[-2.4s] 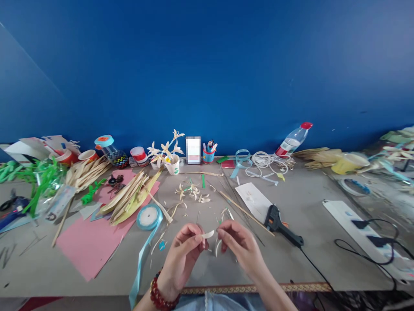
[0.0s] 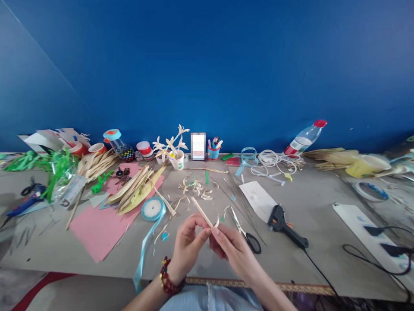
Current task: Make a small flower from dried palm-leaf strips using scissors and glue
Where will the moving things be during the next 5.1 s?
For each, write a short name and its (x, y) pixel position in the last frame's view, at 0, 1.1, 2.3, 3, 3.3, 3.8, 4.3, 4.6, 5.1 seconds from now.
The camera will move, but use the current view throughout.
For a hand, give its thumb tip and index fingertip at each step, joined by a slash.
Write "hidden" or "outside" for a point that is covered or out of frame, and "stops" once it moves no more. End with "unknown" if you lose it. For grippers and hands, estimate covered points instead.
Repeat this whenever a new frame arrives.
small pale leaf petal: (217, 223) (206, 226) (210, 196) hidden hidden hidden hidden hidden hidden
long wooden stick: (211, 225) (260, 216) hidden (251, 213) stops
yellow-green palm leaf: hidden hidden hidden hidden hidden hidden (120, 174) (221, 220) (218, 221)
left hand: (209, 228)/(208, 234) (200, 226)/(198, 230) (201, 234)/(201, 244) (197, 237)/(189, 254) (183, 232)/(189, 240) (132, 189)/(134, 191) (120, 194)/(121, 194) (198, 243)/(202, 246) (207, 225)/(205, 233)
right hand: (213, 227)/(216, 249) (258, 217)/(253, 240) (212, 193)/(212, 195) (209, 226)/(198, 218) (213, 235)/(201, 227) (224, 240)/(217, 234) (225, 233)/(217, 231) (208, 236)/(212, 236) (212, 225)/(212, 233)

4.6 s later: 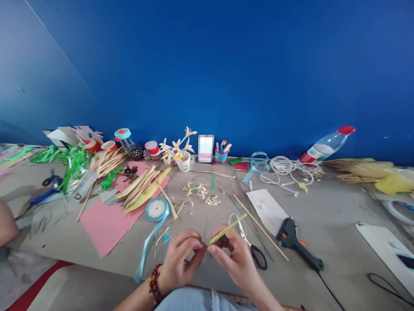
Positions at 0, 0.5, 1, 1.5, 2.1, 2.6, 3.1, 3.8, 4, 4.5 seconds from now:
yellow-green palm leaf: (225, 230) (222, 231) (218, 233) (217, 233) (215, 238) (244, 258) (200, 205) hidden hidden hidden
thin palm-leaf strip: hidden hidden hidden hidden hidden hidden hidden (213, 228) (219, 229) (225, 230)
left hand: (199, 251)/(203, 256) (209, 234)/(207, 242) (211, 234)/(210, 241) (216, 242)/(211, 242) (206, 243)/(209, 245) (188, 214)/(189, 217) (181, 225)/(184, 229) (203, 243)/(206, 245) (212, 235)/(210, 237) (214, 230)/(210, 235)
right hand: (210, 246)/(214, 246) (215, 235)/(215, 243) (218, 240)/(221, 247) (218, 234)/(221, 244) (217, 236)/(220, 246) (244, 236)/(246, 253) (221, 232)/(216, 223) (211, 229)/(213, 235) (220, 225)/(220, 228) (235, 229)/(232, 229)

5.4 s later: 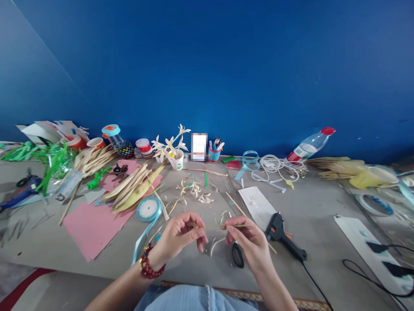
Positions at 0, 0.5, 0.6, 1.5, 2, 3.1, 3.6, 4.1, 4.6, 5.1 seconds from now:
thin palm-leaf strip: (220, 226) (214, 233) (213, 235) (204, 224) (209, 237) (238, 212) (242, 211) (225, 235) (224, 235) (219, 227)
black-handled scissors: (237, 248) (237, 248) (237, 248) (237, 248) (236, 233) (251, 242) (256, 240) (243, 233) (246, 233) (238, 220)
left hand: (204, 231)/(201, 230) (199, 219)/(199, 227) (199, 219)/(199, 226) (197, 215)/(198, 220) (202, 221)/(197, 227) (238, 217)/(238, 202) (244, 215)/(242, 201) (222, 210)/(222, 212) (212, 215)/(212, 213) (213, 219)/(213, 218)
right hand: (229, 226)/(228, 224) (232, 240)/(230, 242) (239, 244)/(228, 246) (218, 240)/(217, 244) (224, 246)/(226, 252) (251, 251)/(247, 249) (252, 239)/(253, 250) (249, 240)/(251, 241) (252, 241)/(255, 240) (237, 238)/(235, 237)

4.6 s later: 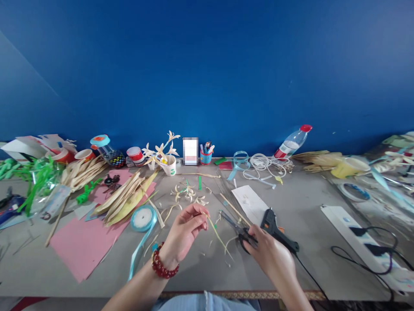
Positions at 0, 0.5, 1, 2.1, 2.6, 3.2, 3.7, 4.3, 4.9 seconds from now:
thin palm-leaf strip: (218, 236) (213, 229) (211, 235) (210, 235) (207, 233) (208, 236) (208, 235) (209, 222) (208, 232)
black-handled scissors: (241, 232) (231, 236) stops
left hand: (205, 217)/(205, 215) (207, 221)/(207, 220) (202, 239)/(216, 229) (200, 229)/(207, 231) (199, 227)/(199, 237) (198, 223)/(189, 243) (199, 236)/(198, 234) (201, 226)/(210, 221) (207, 231)/(204, 231)
right hand: (248, 239)/(251, 238) (231, 237)/(230, 237) (215, 235)/(217, 247) (216, 238)/(216, 247) (217, 236)/(219, 243) (220, 235)/(222, 243) (222, 233)/(223, 240) (218, 233)/(215, 237) (215, 240)/(211, 247)

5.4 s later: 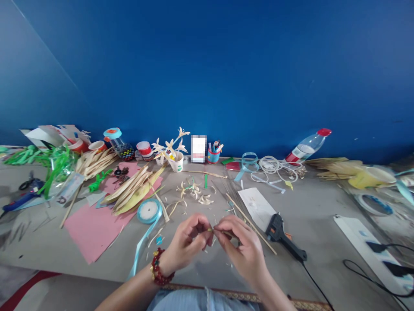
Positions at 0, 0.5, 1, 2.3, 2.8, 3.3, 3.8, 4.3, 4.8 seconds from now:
left hand: (208, 232)/(207, 235) (208, 226)/(207, 231) (208, 227)/(207, 231) (214, 229)/(210, 233) (210, 229)/(210, 233) (208, 232)/(211, 236) (211, 223)/(211, 228) stops

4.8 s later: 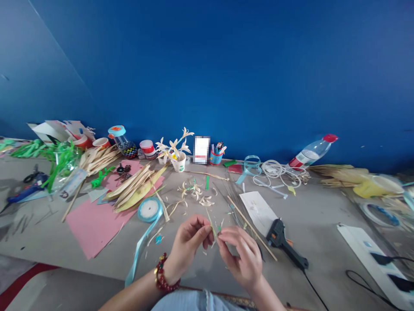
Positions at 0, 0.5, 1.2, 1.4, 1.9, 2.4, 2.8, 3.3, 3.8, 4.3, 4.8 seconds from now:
thin palm-leaf strip: (213, 230) (215, 233) (217, 232) (218, 234) (217, 236) (218, 238) (216, 235) (213, 237) (216, 241) (214, 239) (210, 227)
left hand: (211, 224)/(210, 230) (212, 226)/(211, 231) (212, 231)/(215, 233) (210, 231)/(220, 229) (214, 240)/(221, 236) (213, 239)/(215, 241) (209, 240)/(215, 231) (206, 238)/(215, 220) (210, 241)/(217, 241) (209, 239)/(215, 244) (200, 228)/(204, 232)
right hand: (223, 238)/(219, 240) (227, 241)/(224, 248) (223, 238)/(224, 247) (223, 238)/(224, 248) (225, 238)/(228, 247) (226, 239)/(228, 248) (223, 246)/(218, 236) (218, 242)/(217, 243) (221, 246)/(222, 250) (220, 243)/(219, 246) (223, 231)/(218, 232)

